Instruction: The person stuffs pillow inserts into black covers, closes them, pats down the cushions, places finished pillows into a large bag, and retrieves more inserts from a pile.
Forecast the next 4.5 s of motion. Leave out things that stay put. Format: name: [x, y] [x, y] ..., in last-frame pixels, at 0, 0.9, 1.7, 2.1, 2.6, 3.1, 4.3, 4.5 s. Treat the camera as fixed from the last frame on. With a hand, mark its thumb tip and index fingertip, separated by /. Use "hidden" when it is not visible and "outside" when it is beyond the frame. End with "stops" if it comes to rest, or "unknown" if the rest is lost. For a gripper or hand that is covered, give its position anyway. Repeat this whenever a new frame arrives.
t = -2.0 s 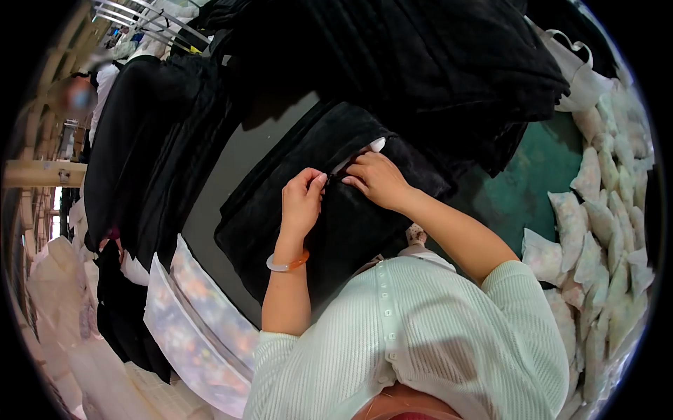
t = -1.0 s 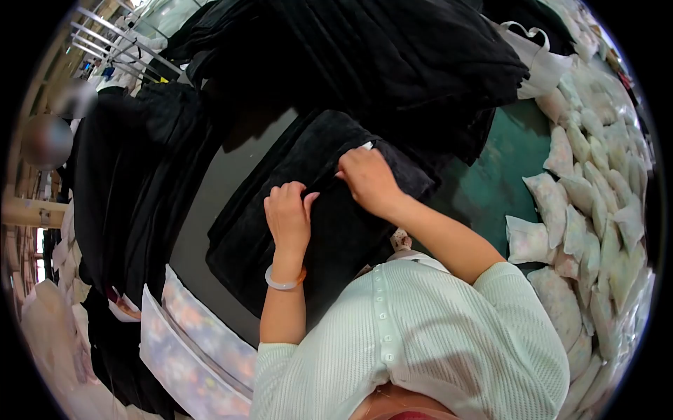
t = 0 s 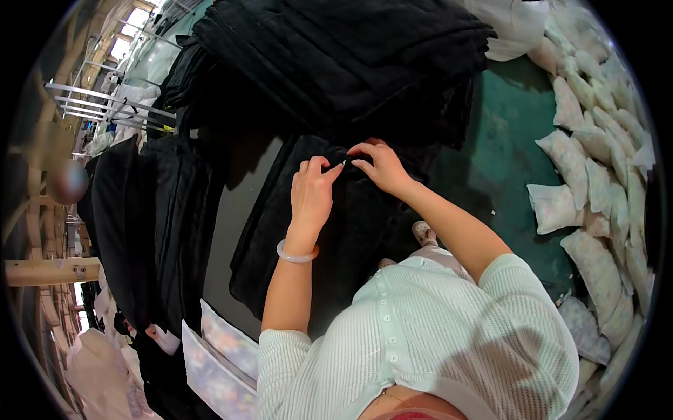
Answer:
stuffed black pillow: [331, 226] [329, 233] [330, 241] [337, 241] [320, 241] [313, 238] [323, 230] [330, 228]
left hand: [331, 176]/[339, 164] [325, 164]/[322, 162] [331, 169]/[327, 167] [332, 170]/[328, 170] [328, 177]/[324, 171] [328, 178]/[324, 172] [352, 172]/[353, 161] [339, 171]/[337, 158]
right hand: [356, 162]/[354, 154] [345, 175]/[344, 171] [340, 176]/[343, 166] [341, 178]/[344, 171] [345, 175]/[349, 164] [350, 165]/[354, 157] [358, 157]/[359, 146] [353, 157]/[355, 144]

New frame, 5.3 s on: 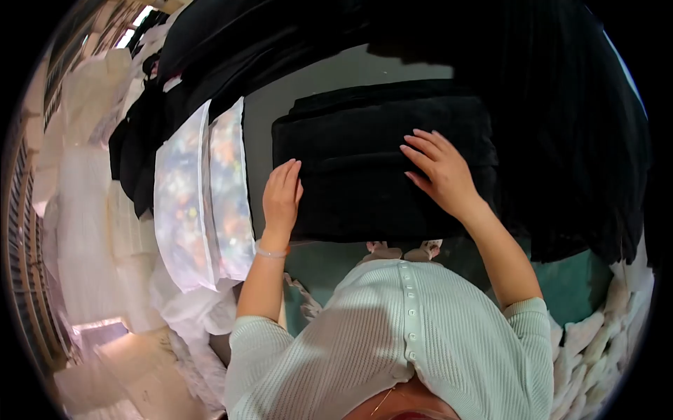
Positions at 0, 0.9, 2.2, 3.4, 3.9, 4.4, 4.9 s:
stuffed black pillow: [381, 173] [339, 173] [317, 139] [318, 181] [294, 188] [212, 188] [316, 162]
left hand: [297, 177]/[296, 161] [254, 187]/[262, 179] [296, 120]/[279, 101] [251, 204]/[264, 209] [254, 222]/[260, 230] [218, 197]/[198, 177] [289, 170]/[279, 135]
right hand: [416, 166]/[408, 144] [481, 147]/[486, 142] [353, 102]/[345, 71] [399, 112]/[404, 95] [265, 139]/[269, 132] [235, 130]/[223, 112] [350, 170]/[345, 137]

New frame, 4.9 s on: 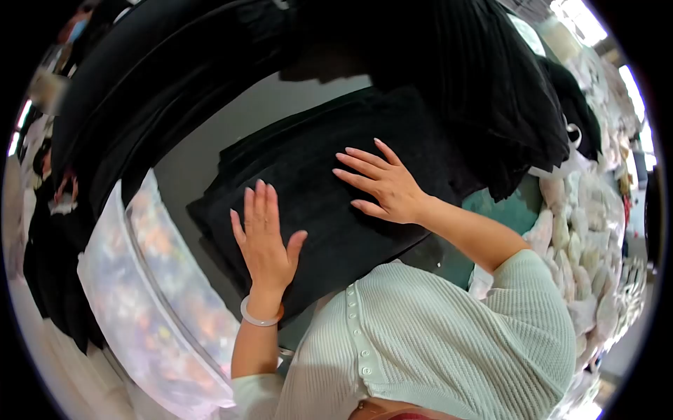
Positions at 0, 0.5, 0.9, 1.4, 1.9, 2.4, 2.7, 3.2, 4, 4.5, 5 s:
stuffed black pillow: [326, 205] [349, 170] [397, 170] [377, 168] [410, 226] [340, 220] [342, 204] [493, 175] [567, 229] [597, 194] [612, 124]
left hand: [302, 226]/[267, 188] [309, 159]/[294, 132] [362, 207]/[350, 162] [370, 214]/[365, 179] [363, 200]/[355, 157] [269, 271]/[240, 265] [253, 298]/[256, 292] [282, 301]/[241, 268] [598, 182]/[591, 175] [574, 130]/[573, 134] [564, 126]/[563, 127]
right hand: [359, 199]/[343, 166] [357, 150]/[343, 122] [400, 201]/[388, 167] [400, 205]/[387, 183] [424, 184]/[415, 157] [393, 190]/[386, 159] [430, 167]/[430, 157] [543, 259]/[532, 207] [567, 295]/[564, 288] [609, 223]/[604, 219] [615, 140]/[611, 139]

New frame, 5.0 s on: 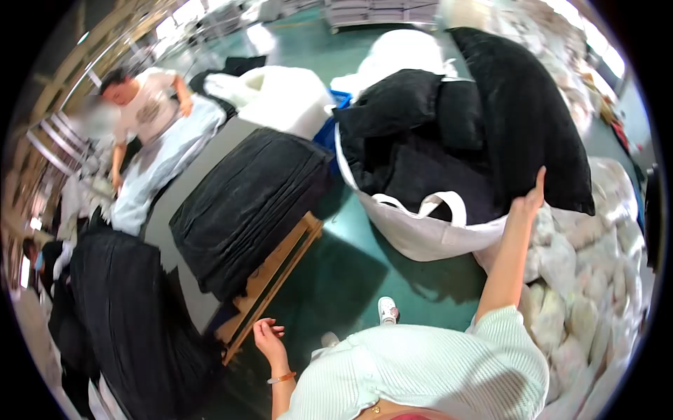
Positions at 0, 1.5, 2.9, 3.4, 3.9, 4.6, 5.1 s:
empty black pillow cover: hidden hidden [123, 406] [121, 407] [131, 400] outside outside
white pillow insert with multicolored filling: outside outside outside outside outside [106, 406] [119, 399]
right hand: [540, 167]/[533, 166] outside [148, 374]/[145, 366] [117, 367]/[112, 358] [132, 382]/[127, 374] [108, 366]/[112, 360] [117, 398]/[107, 390]

